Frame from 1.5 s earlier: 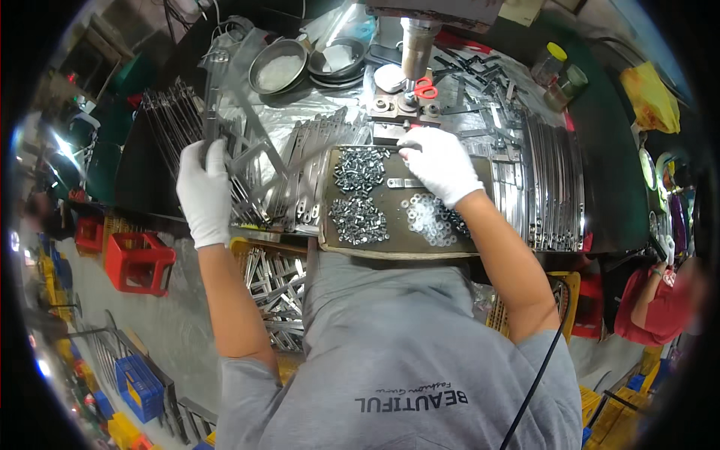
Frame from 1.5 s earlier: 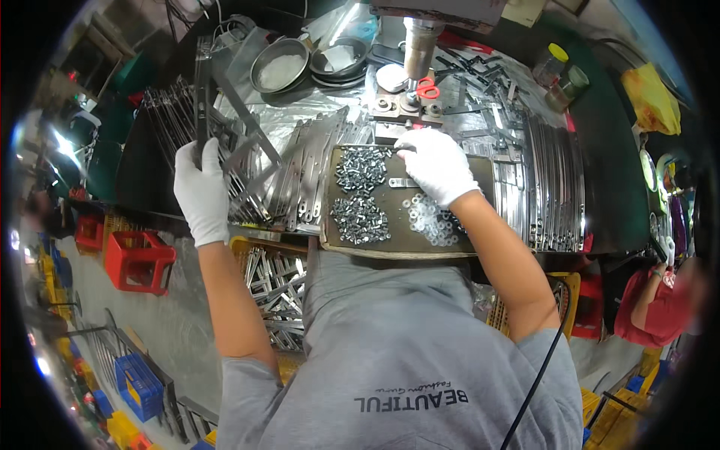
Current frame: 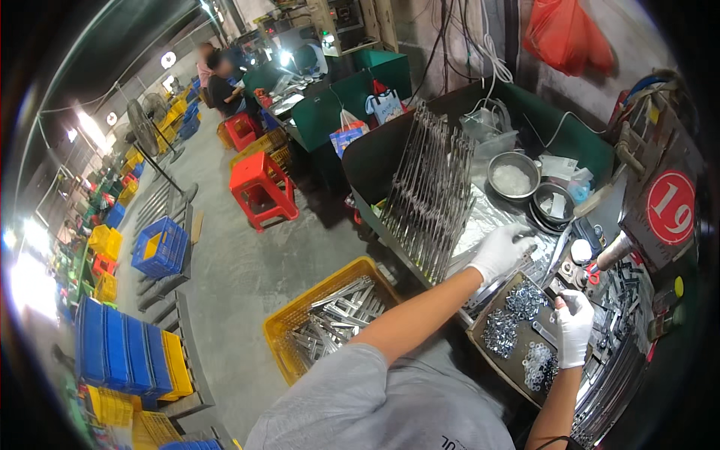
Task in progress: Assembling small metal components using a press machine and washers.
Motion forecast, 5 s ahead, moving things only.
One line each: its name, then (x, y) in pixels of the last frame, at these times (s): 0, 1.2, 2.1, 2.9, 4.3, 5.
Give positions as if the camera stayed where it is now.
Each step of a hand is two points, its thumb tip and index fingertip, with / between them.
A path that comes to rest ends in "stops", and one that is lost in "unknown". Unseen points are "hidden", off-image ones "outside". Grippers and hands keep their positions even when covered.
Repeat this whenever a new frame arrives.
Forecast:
long flat metal strip with holes: hidden hidden hidden (468, 333) (471, 353) (468, 357)
left hand: (528, 241)/(524, 231) (545, 303)/(547, 290) (549, 314)/(551, 304) (517, 282)/(516, 276) (526, 310)/(526, 307) (530, 315)/(530, 310)
right hand: (559, 301)/(560, 296) (553, 299)/(548, 298) (556, 311)/(550, 311) (576, 322)/(579, 317) (554, 320)/(556, 322) (558, 318)/(562, 322)

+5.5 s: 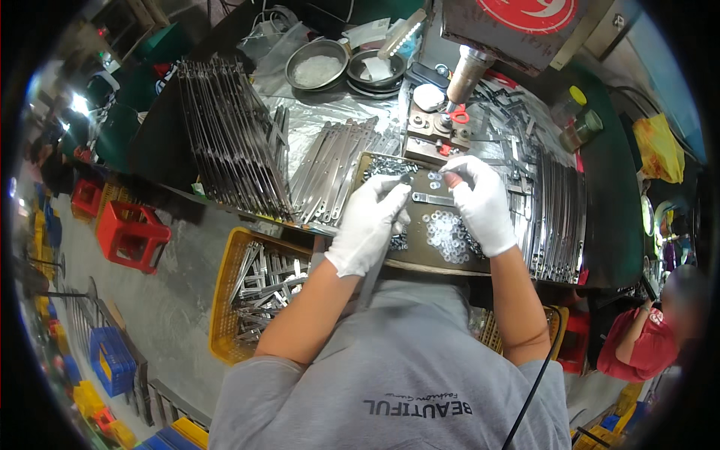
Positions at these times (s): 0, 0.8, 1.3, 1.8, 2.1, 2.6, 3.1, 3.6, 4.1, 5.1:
long flat metal strip with holes: (374, 268) hidden hidden hidden hidden hidden hidden (358, 261) (402, 268) (403, 241)
black corner bracket with short metal arm: hidden hidden hidden hidden hidden hidden hidden hidden (490, 162) (458, 168)
left hand: (408, 189)/(406, 186) (427, 189)/(433, 191) (327, 166)/(337, 162) unknown
right hand: (450, 178)/(448, 174) (439, 182)/(450, 168) (522, 178)/(521, 168) (521, 171)/(523, 161) (527, 166)/(530, 160) (559, 150)/(551, 145) (550, 146)/(547, 136) (556, 143)/(552, 139) (490, 159)/(491, 152) (448, 166)/(454, 159)

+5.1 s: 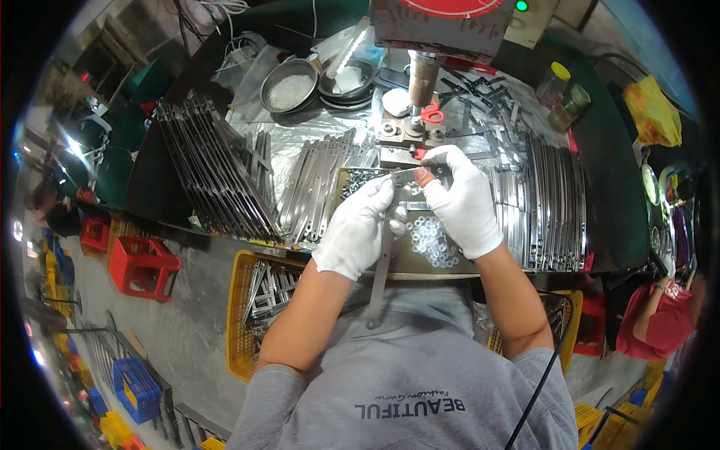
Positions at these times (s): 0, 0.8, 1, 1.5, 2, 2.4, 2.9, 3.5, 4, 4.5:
long flat metal strip with holes: (385, 253) (388, 191) (387, 187) (387, 177) (332, 180) (364, 190) (382, 193) (380, 193) (359, 191) (373, 193)
black corner bracket with short metal arm: (432, 172) (447, 123) (446, 122) (446, 123) (391, 100) (427, 112) (446, 119) (447, 118) (409, 111) (416, 118)
left hand: (390, 185)/(404, 177) (418, 131)/(416, 135) (418, 128)/(416, 132) (388, 181)/(392, 184) (330, 190)/(333, 184) (358, 201)/(362, 194) (378, 208)/(381, 194) (377, 205)/(378, 190) (358, 200)/(361, 194) (372, 203)/(373, 196)
right hand: (420, 172)/(428, 163) (432, 120)/(433, 119) (432, 121)/(432, 118) (430, 118)/(432, 119) (391, 216)/(387, 222) (390, 207)/(392, 199) (394, 206)/(389, 193) (397, 206)/(397, 181) (415, 224)/(417, 226) (415, 209)/(408, 200)

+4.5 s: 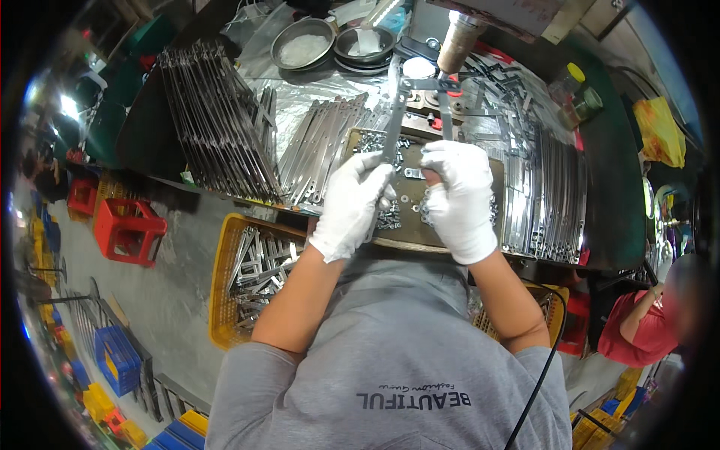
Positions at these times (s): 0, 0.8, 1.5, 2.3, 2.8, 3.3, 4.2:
long flat metal strip with holes: (388, 156) (405, 155) (393, 153) (370, 149) (369, 149) (360, 152) (376, 156)
black corner bracket with short metal arm: (442, 87) (470, 106) (446, 100) (422, 84) (421, 85) (414, 86) (436, 97)
long metal channel rail: hidden (545, 193) (528, 190) (488, 184) (513, 167) (470, 218) (510, 210)
left hand: (387, 167)/(387, 160) (397, 168)/(402, 165) (395, 160)/(402, 159) (366, 158)/(376, 160) (366, 160)/(376, 163) (360, 164)/(370, 168) (374, 166)/(383, 173)
right hand: (432, 177)/(428, 166) (510, 200)/(519, 201) (520, 196)/(522, 178) (458, 199)/(464, 180) (451, 213)/(440, 198) (428, 225)/(417, 186) (484, 217)/(472, 203)

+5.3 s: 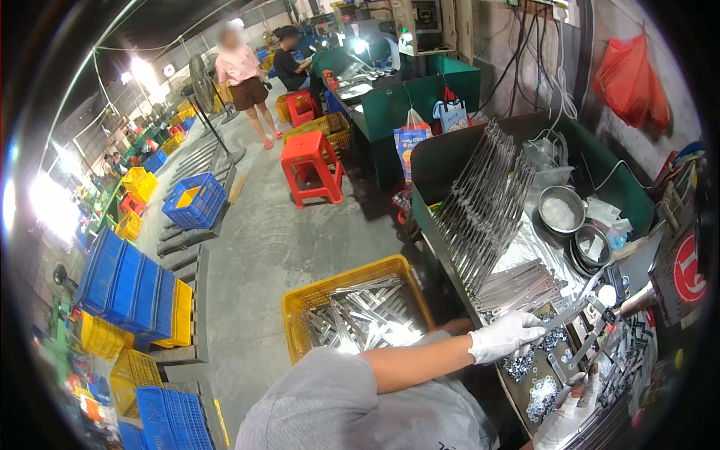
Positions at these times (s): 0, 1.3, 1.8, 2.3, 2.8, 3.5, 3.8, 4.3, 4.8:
long metal channel rail: (585, 389) (576, 395) (575, 394) (575, 396) (573, 397) (572, 399) (572, 399) (583, 398) (621, 396)
right hand: (582, 373)/(592, 371) (572, 384)/(582, 376) (579, 390)/(586, 372) (575, 387)/(582, 374) (577, 389)/(582, 377) (583, 392)/(580, 382) (574, 390)/(580, 381) (576, 385)/(588, 377) (590, 375)/(599, 353)

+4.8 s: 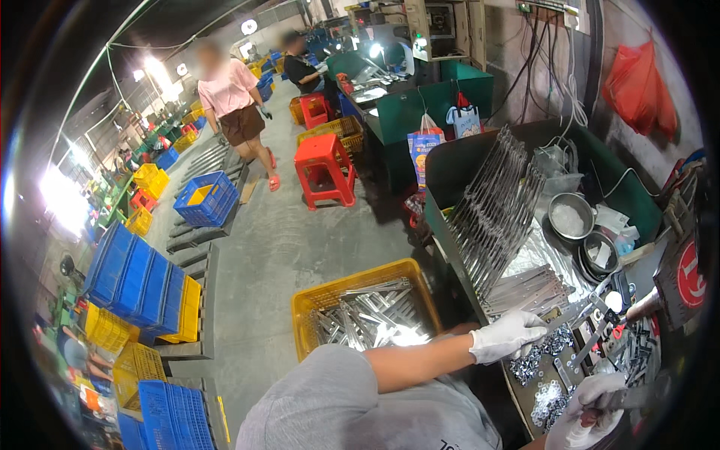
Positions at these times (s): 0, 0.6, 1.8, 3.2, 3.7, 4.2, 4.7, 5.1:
long flat metal strip with holes: (551, 326) (531, 319) (516, 327) (536, 330) (538, 329) (535, 329) (538, 333) (543, 338)
black corner bracket with short metal arm: (608, 317) (594, 306) hidden (592, 319) (593, 317) (593, 317) (596, 321) (600, 325)
long metal channel rail: (624, 399) (617, 422) hidden (602, 418) (602, 419) (606, 423) (600, 414) (595, 408)
left hand: (544, 332)/(543, 339) (525, 325)/(524, 334) (510, 323)/(510, 331) (530, 337)/(531, 343) (532, 336)/(530, 344) (529, 336)/(532, 339) (532, 340)/(532, 344) (536, 344)/(538, 346)
right hand: (595, 378)/(605, 356) (566, 361)/(571, 339) (545, 361)/(547, 339) (565, 387)/(561, 369) (573, 404)/(566, 387) (581, 418)/(574, 402) outside/(571, 443) (590, 416)/(585, 390)

